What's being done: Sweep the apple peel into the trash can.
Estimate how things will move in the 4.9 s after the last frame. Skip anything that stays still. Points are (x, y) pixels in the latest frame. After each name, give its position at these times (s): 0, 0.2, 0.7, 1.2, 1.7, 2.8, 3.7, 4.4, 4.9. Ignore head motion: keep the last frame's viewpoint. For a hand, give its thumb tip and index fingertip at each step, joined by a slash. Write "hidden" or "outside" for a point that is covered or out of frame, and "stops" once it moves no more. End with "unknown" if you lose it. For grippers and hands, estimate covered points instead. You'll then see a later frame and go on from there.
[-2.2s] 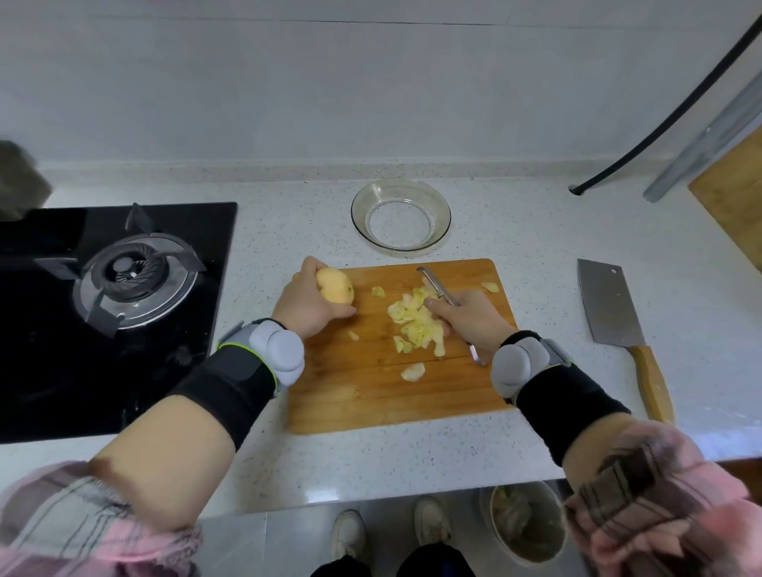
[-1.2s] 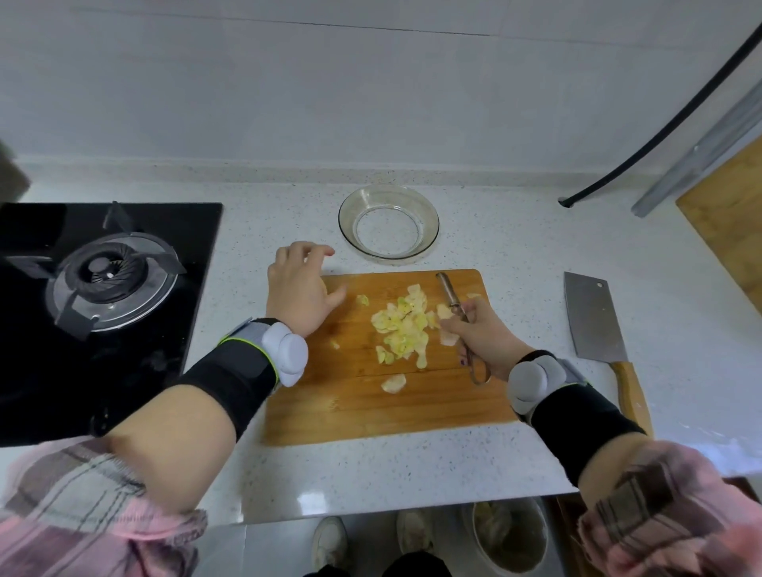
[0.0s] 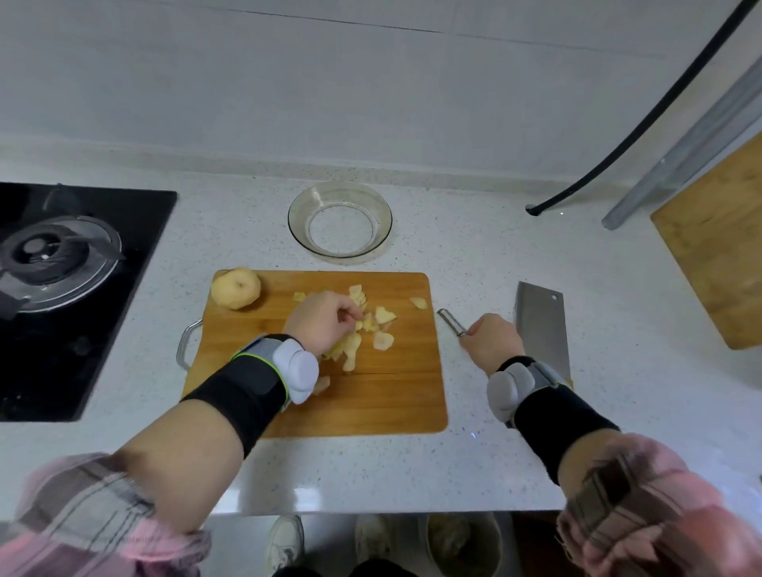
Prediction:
metal peeler: (458, 328) (465, 349) stops
cleaver with wooden handle: (544, 333) (544, 333) (544, 333) (546, 356) (478, 311) (381, 333) (362, 354) (348, 390) (498, 514)
pile of apple peels: (357, 327) (357, 327) (357, 327) (357, 327) (332, 309) (350, 323) (346, 333) (359, 337) (490, 403)
left hand: (351, 322)/(363, 321) (350, 326)/(359, 322) (348, 319)/(354, 319) (381, 310)/(401, 307) (398, 317)/(412, 311) (346, 325)/(327, 288) (315, 328)/(298, 298) (358, 340)/(345, 302) (503, 445)/(507, 401)
right hand: (465, 335)/(474, 346) (465, 340)/(474, 348) (531, 353)/(582, 353) (552, 394)/(553, 394) (498, 350)/(497, 331) (407, 368)/(401, 349) (381, 390)/(390, 369) (332, 421)/(358, 401) (482, 534)/(494, 508)

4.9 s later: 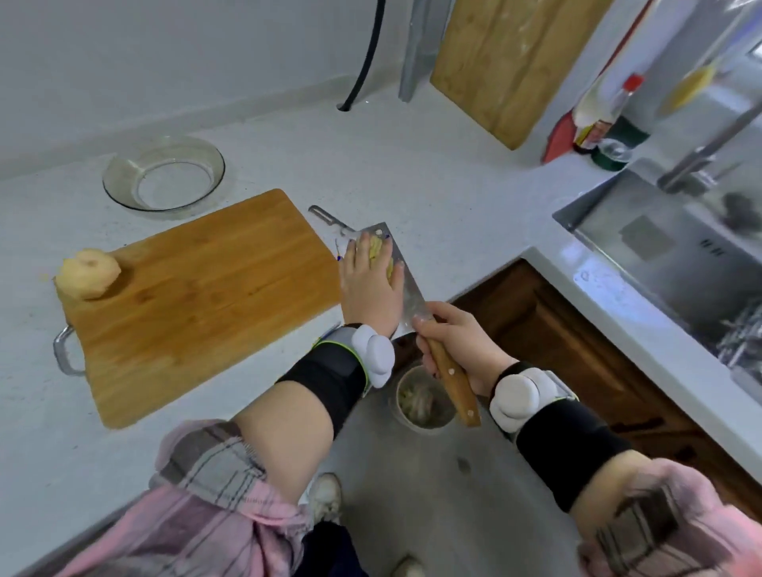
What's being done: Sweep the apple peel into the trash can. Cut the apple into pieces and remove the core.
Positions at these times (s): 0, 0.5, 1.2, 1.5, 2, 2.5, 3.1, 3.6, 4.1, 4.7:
peeled apple: (88, 274) (88, 274) (88, 274) (88, 274) (88, 274) (88, 274) (88, 274) (88, 274) (88, 274) (106, 267)
cleaver with wooden handle: (408, 297) (529, 413) (462, 414) (464, 419) (468, 408) (487, 407) (559, 377) (513, 269) (222, 212) (164, 210)
pile of apple peels: (376, 250) (485, 358) (443, 380) (432, 389) (415, 405) stops
left hand: (393, 259)/(382, 232) (517, 376)/(509, 363) (456, 390)/(456, 387) (444, 386)/(438, 383) (438, 387)/(446, 388) (453, 378)/(451, 377) (513, 325)/(522, 333) (423, 244)/(422, 249) (88, 242)/(93, 237) (126, 275)/(91, 253)
right hand: (407, 320)/(411, 309) (534, 426)/(530, 421) (465, 425)/(467, 430) (469, 434)/(471, 436) (473, 421)/(473, 423) (494, 419)/(495, 424) (568, 412)/(576, 405) (541, 286)/(549, 301) (246, 226)/(268, 224) (190, 235)/(203, 215)

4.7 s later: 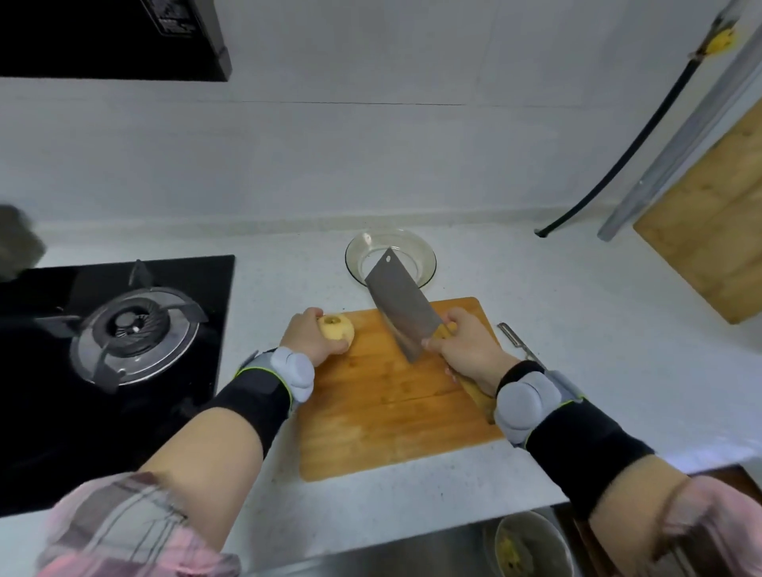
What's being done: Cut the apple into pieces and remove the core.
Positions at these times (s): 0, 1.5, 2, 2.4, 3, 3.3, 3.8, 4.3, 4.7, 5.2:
peeled apple: (336, 330) (407, 354) (409, 354) (400, 365) (360, 351) stops
cleaver with wooden handle: (408, 308) (420, 325) (406, 332) (412, 343) (432, 320) (466, 306) (482, 317) (466, 324) (461, 326) (454, 323)
peeled apple half: hidden hidden hidden (445, 339) (445, 339) (445, 339) (442, 345) (436, 349) (432, 350) (430, 350)
left hand: (351, 344)/(328, 314) (426, 374)/(396, 352) (426, 375)/(400, 356) (420, 385)/(395, 360) (368, 372)/(358, 319) (403, 355)/(394, 316) (440, 366)/(431, 321) (436, 364)/(421, 326) (443, 367)/(417, 330) (441, 367)/(414, 330)
right hand: (424, 336)/(434, 320) (443, 348)/(448, 346) (439, 370)/(433, 359) (440, 376)/(438, 365) (456, 345)/(462, 344) (485, 333)/(487, 332) (495, 343)/(495, 340) (483, 352)/(483, 352) (476, 351)/(476, 352) (469, 345)/(468, 342)

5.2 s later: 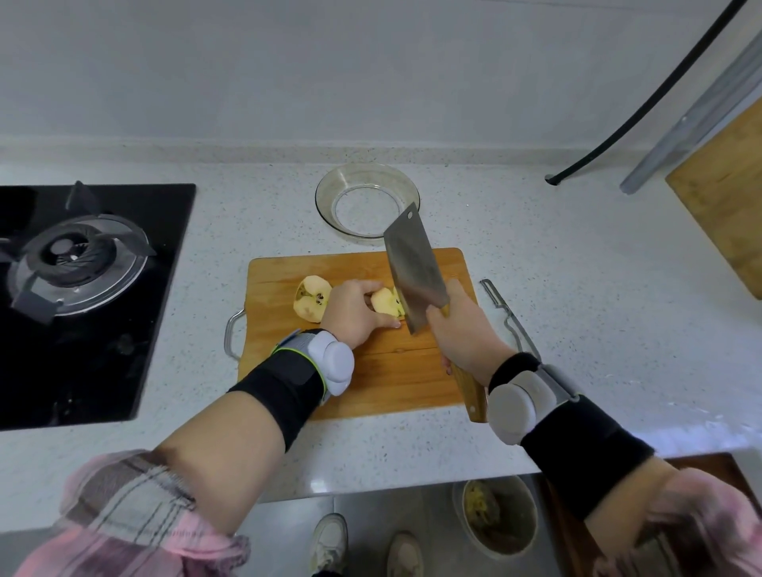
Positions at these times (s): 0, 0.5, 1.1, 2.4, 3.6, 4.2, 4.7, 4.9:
cleaver with wooden handle: (418, 274) (415, 272) (414, 270) (406, 286) (388, 277) (401, 283) (402, 281) (394, 276)
left hand: (404, 323)/(381, 279) (403, 321)/(383, 280) (403, 324)/(383, 282) (403, 333)/(373, 291) (396, 329)/(386, 299) (405, 329)/(388, 309) (404, 325)/(386, 299) (403, 324)/(387, 300)
right hand: (432, 301)/(432, 298) (435, 297)/(433, 291) (435, 290)/(431, 287) (429, 318)/(429, 312) (412, 323)/(412, 313) (426, 318)/(424, 310) (424, 317)/(424, 310) (418, 321)/(417, 311)

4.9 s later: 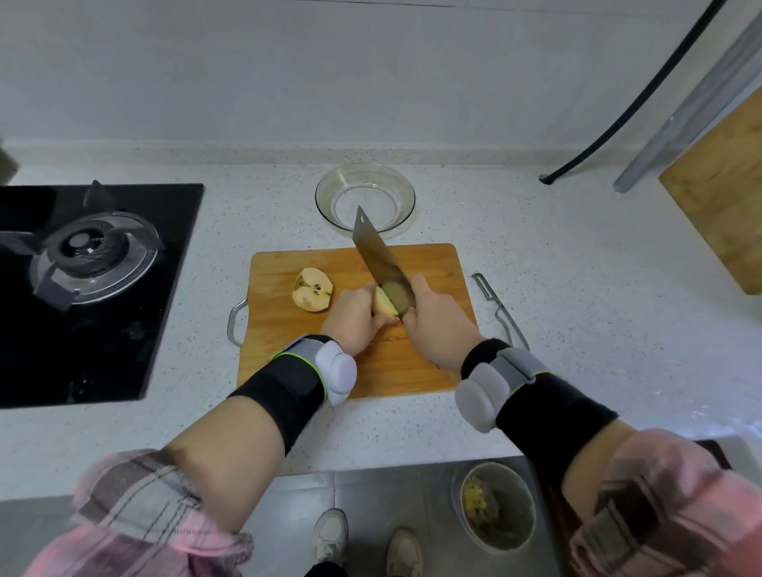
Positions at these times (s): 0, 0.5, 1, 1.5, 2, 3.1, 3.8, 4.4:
cleaver with wooden handle: (385, 267) (393, 269) (377, 268) (394, 272) (405, 264) (432, 278) (424, 298) (414, 294)
peeled apple half: (385, 302) (385, 303) (386, 302) (380, 307) (358, 307) hidden hidden hidden
left hand: (395, 314)/(381, 291) (395, 315)/(377, 288) (395, 312)/(381, 288) (395, 326)/(379, 297) (365, 327)/(356, 282) (409, 326)/(392, 291) (403, 323)/(392, 293) (397, 332)/(390, 301)
right hand: (408, 308)/(407, 299) (413, 302)/(414, 295) (406, 314)/(403, 304) (417, 304)/(416, 293) (426, 296)/(425, 287) (448, 312)/(448, 304) (438, 328)/(435, 322) (428, 324)/(431, 308)

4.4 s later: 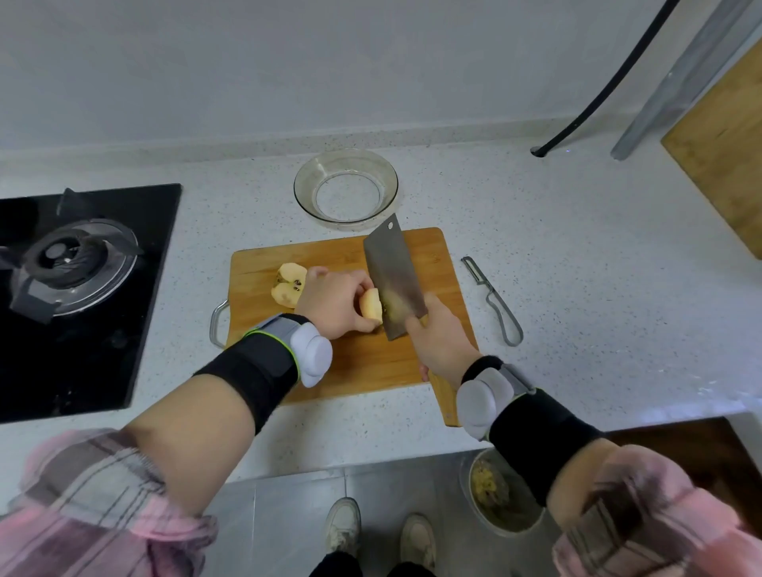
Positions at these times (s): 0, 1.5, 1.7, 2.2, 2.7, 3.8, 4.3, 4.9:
cleaver with wooden handle: (396, 283) (409, 279) (409, 285) (409, 292) (397, 291) (432, 272) (438, 266) (461, 278)
peeled apple quarter: (371, 306) (379, 303) (375, 302) (371, 305) (371, 304) (359, 270) stops
left hand: (381, 323)/(373, 292) (381, 309)/(371, 289) (377, 311)/(369, 298) (380, 314)/(367, 301) (375, 313)/(368, 290) (350, 276)/(347, 251) (385, 302)/(389, 285) (395, 302)/(396, 301)
right hand: (411, 313)/(415, 297) (421, 309)/(419, 305) (423, 316)/(417, 311) (418, 325)/(415, 311) (400, 324)/(397, 317) (439, 305)/(439, 292) (448, 290)/(444, 295) (469, 300)/(464, 307)

